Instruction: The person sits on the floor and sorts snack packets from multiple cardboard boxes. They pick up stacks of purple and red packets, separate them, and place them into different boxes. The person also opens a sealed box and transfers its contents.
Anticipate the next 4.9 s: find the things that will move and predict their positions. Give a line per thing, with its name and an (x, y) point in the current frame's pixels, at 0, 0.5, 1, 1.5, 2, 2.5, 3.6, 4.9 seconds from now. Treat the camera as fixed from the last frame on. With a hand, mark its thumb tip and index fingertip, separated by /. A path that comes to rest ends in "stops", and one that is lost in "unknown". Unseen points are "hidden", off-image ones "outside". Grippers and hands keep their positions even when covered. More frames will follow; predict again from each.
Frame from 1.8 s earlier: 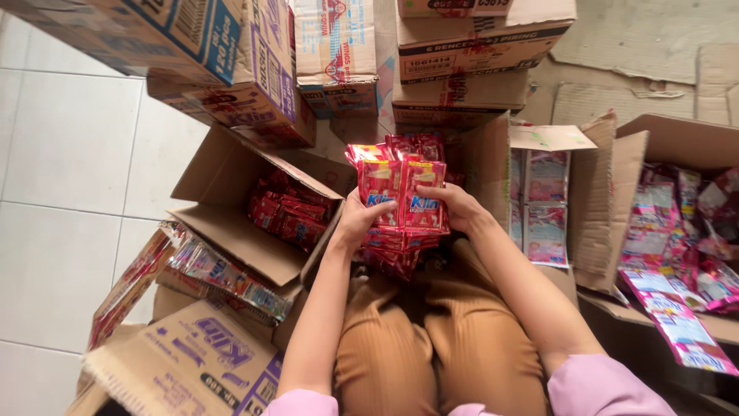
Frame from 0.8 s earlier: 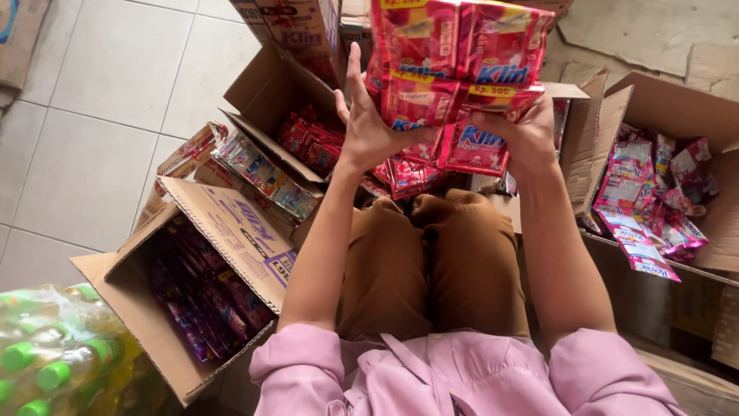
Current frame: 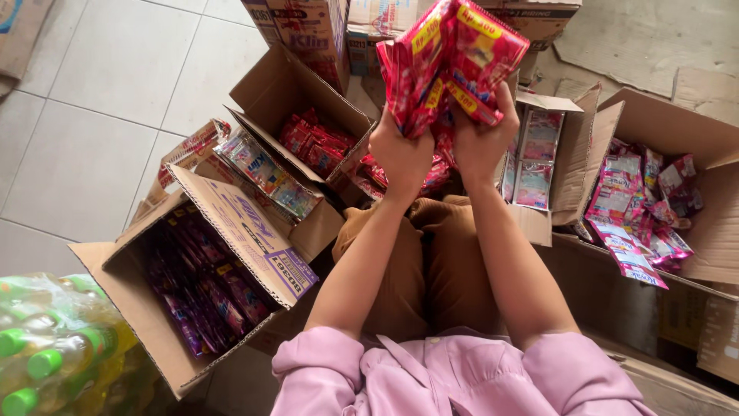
stack of red Klin sachets: (448, 69) (443, 92) (442, 87) (500, 108) (570, 93) (484, 73) (291, 108) (310, 128)
stack of red Klin sachets: hidden hidden hidden hidden (420, 147) (420, 147) (420, 147) (424, 163)
left hand: (422, 117)/(405, 96) (415, 111)/(402, 92) (407, 120)/(395, 104) (376, 124)/(371, 110) (266, 129)/(239, 121) (206, 54)/(168, 51) (238, 118)/(244, 124) (421, 156)/(407, 149)
right hand: (452, 100)/(475, 79) (460, 103)/(474, 84) (468, 98)/(483, 91) (535, 88)/(539, 83) (579, 87)/(601, 75) (501, 56)/(519, 44) (304, 107)/(324, 68) (436, 145)/(460, 125)

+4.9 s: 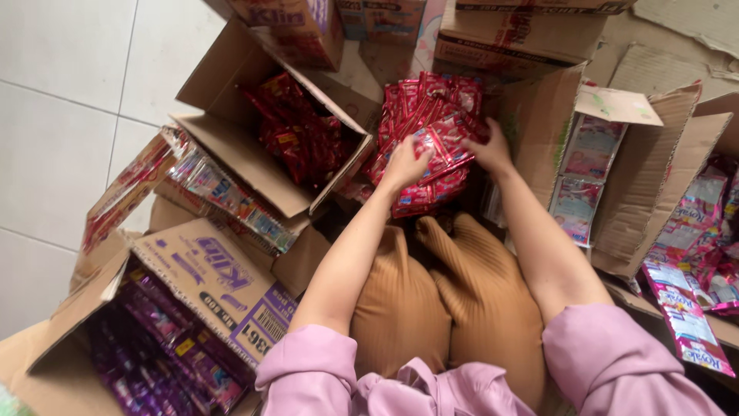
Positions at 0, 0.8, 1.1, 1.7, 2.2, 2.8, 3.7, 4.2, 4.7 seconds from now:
stack of red Klin sachets: (436, 156) (429, 174) (427, 172) (418, 129) (413, 152) (459, 156) (456, 187) (445, 167) (201, 190)
left hand: (434, 146)/(417, 134) (418, 154)/(376, 174) (418, 159)/(411, 166) (370, 131)/(383, 115) (348, 164)/(353, 119) (426, 183)/(391, 131) (431, 211)/(415, 150) (397, 159)/(371, 138) (211, 177)/(147, 171)
right hand: (453, 133)/(485, 104) (440, 183)/(474, 153) (445, 176)/(457, 153) (543, 101)/(529, 92) (553, 141)/(471, 118) (495, 205)/(481, 160) (480, 184)/(474, 153) (490, 161)/(500, 136) (449, 109)/(471, 63)

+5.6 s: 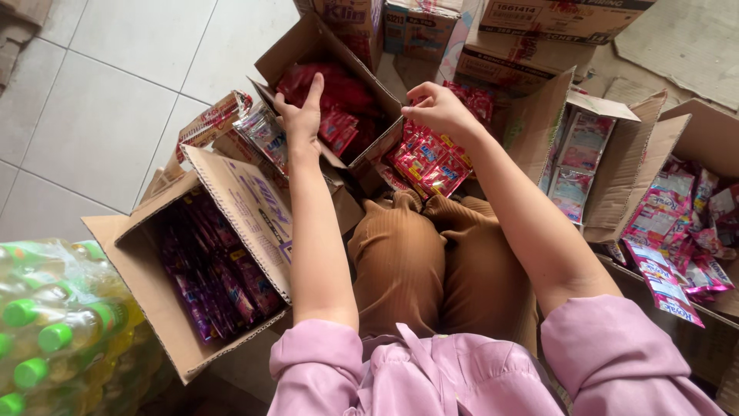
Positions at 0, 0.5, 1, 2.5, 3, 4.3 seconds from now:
stack of red Klin sachets: (430, 159) (430, 159) (430, 159) (441, 159) (449, 122) (477, 125)
left hand: (320, 73)/(273, 92) (363, 77)/(352, 75) (446, 119)/(439, 106) (437, 154)/(435, 141) (439, 139)/(432, 116) (463, 115)/(458, 88)
right hand: (404, 111)/(410, 95) (413, 115)/(414, 106) (458, 101)/(457, 99) (463, 150)/(462, 149) (470, 139)/(474, 110) (498, 116)/(505, 88)

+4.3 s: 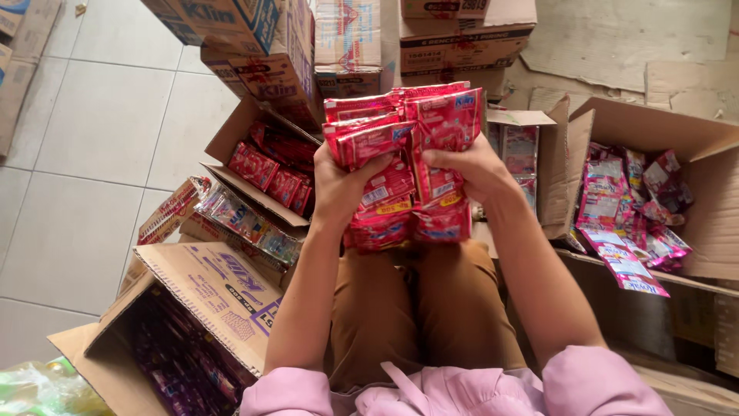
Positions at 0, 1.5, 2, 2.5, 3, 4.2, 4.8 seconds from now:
stack of red Klin sachets: (406, 162) (536, 194) (504, 169) (590, 224) (582, 191) (176, 123) (286, 164)
left hand: (392, 157)/(381, 135) (527, 150)/(520, 132) (476, 129)/(468, 114) (579, 210)/(569, 183) (553, 177)/(536, 146) (199, 121)/(161, 120) (278, 138)/(263, 134)
right hand: (425, 149)/(426, 124) outside outside (730, 323)/outside (622, 237)/(639, 217) (289, 62)/(291, 53) (326, 154)/(324, 137)

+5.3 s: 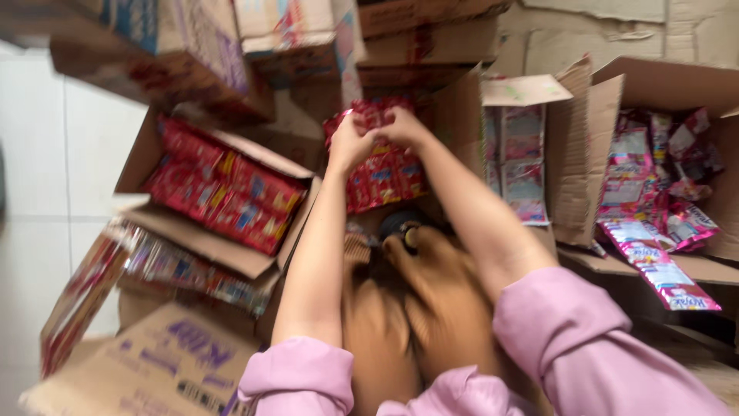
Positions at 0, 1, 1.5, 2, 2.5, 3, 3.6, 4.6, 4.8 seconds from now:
stack of red Klin sachets: (381, 162) (371, 155) (369, 169) (369, 140) (373, 157) (352, 186) (331, 221) outside outside
left hand: (380, 129)/(363, 116) (364, 148)/(310, 149) (362, 155)/(349, 150) (361, 153)/(359, 139) (366, 167)/(353, 141) (347, 157)/(326, 131) (297, 145)/(258, 126) outside outside
right hand: (367, 131)/(374, 114) (372, 156)/(414, 122) (370, 156)/(390, 147) (383, 135)/(378, 120) (399, 162)/(389, 130) (377, 138)/(377, 113) (391, 107)/(407, 72) outside outside

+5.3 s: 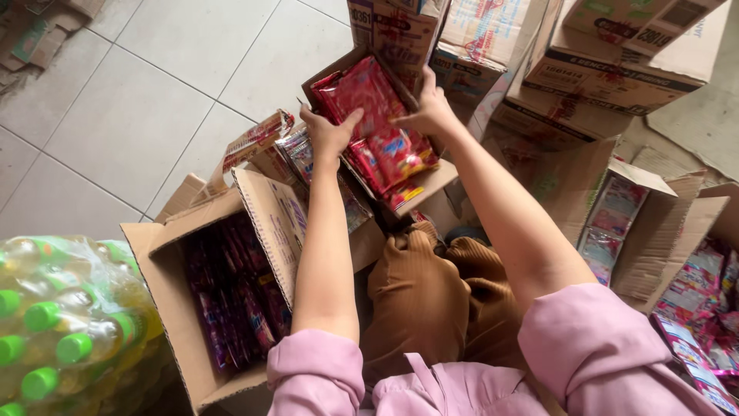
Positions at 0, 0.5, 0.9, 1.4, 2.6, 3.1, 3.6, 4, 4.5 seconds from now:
sealed cardboard box with green Klin logo: hidden hidden hidden hidden (621, 18) (607, 76) (510, 160) (493, 129) (480, 128)
left hand: (361, 103)/(300, 99) (380, 128)/(355, 118) (391, 144)/(368, 134) (399, 46)/(374, 33) (581, 50)/outside (540, 137)/(512, 95) (497, 169)/(466, 153) (476, 143)/(453, 130) (442, 176)/(455, 116)
right hand: (386, 124)/(428, 56) (433, 141)/(456, 123) (423, 140)/(442, 121) (427, 86)/(447, 59) (601, 67)/(661, 42) (588, 150)/(614, 145) (547, 169)/(552, 159) (521, 150)/(533, 128) (501, 176)/(510, 164)

